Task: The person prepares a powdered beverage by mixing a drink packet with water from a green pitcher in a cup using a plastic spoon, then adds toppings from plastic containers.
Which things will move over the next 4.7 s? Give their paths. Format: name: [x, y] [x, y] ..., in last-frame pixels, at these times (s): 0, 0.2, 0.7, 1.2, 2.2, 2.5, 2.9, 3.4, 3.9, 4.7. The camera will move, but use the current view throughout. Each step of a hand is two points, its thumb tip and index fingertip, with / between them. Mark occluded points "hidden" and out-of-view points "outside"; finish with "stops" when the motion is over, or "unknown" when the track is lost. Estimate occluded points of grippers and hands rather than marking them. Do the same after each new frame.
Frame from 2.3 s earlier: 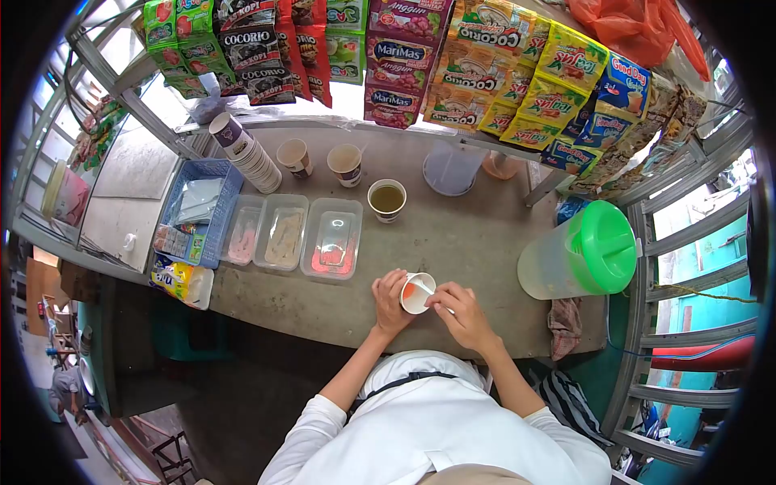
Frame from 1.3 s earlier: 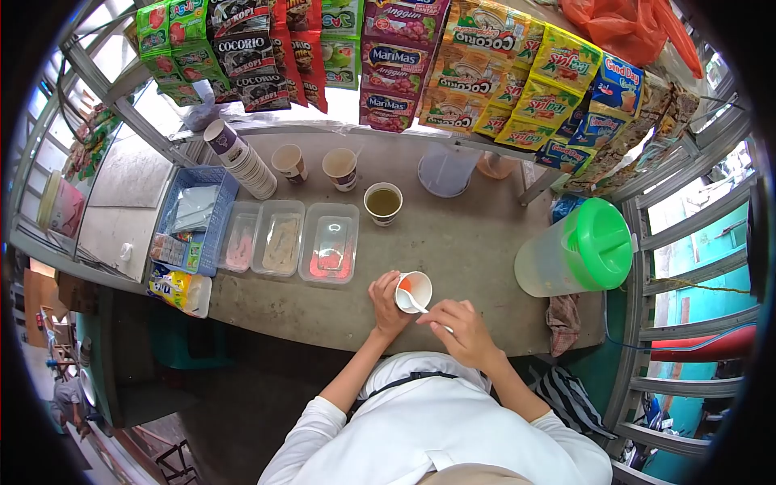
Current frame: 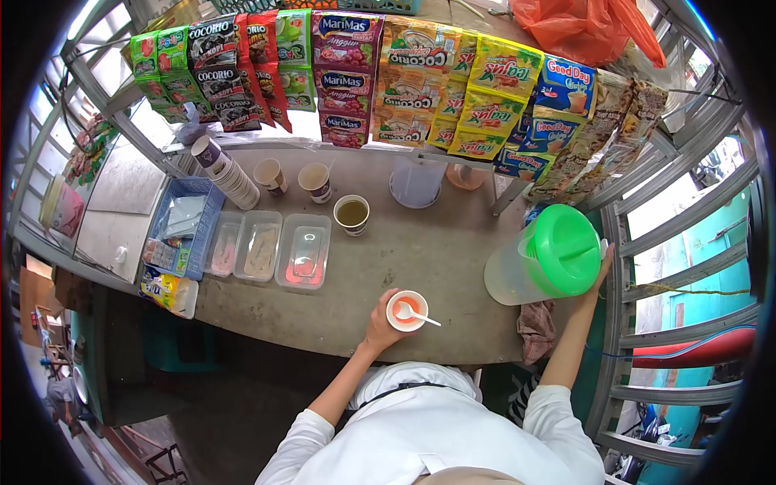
paper cup with orange-pink drink mix: [406, 310] [422, 312] [438, 302] [445, 301] [439, 304] stops
white plastic spoon: [416, 315] [431, 318] [446, 311] [452, 311] [449, 313] stops
clear pitcher with green lid: [546, 256] [546, 256] [543, 256] [531, 257] [518, 267] [515, 270] [509, 275] stops
left hand: [419, 325]/[396, 290] [432, 328]/[417, 290] [444, 324]/[436, 281] [447, 324]/[444, 280] [442, 326]/[438, 281] stops
right hand: [610, 244]/[586, 226] [604, 234]/[582, 212] [595, 235]/[568, 210] [580, 230]/[549, 206] [566, 239]/[534, 212] [563, 243]/[531, 215] [557, 249]/[524, 220] stops

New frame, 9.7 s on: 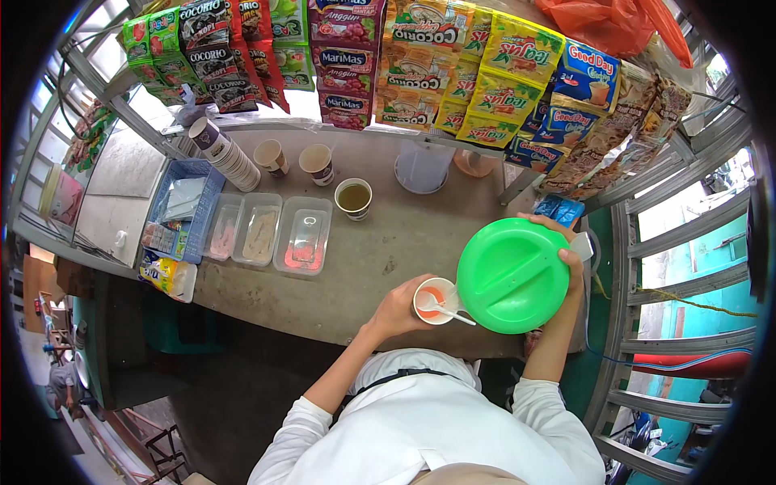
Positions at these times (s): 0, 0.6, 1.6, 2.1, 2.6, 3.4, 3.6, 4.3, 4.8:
left hand: [438, 320]/[434, 279] [436, 322]/[435, 279] [435, 322]/[430, 284] [429, 324]/[423, 287] stops

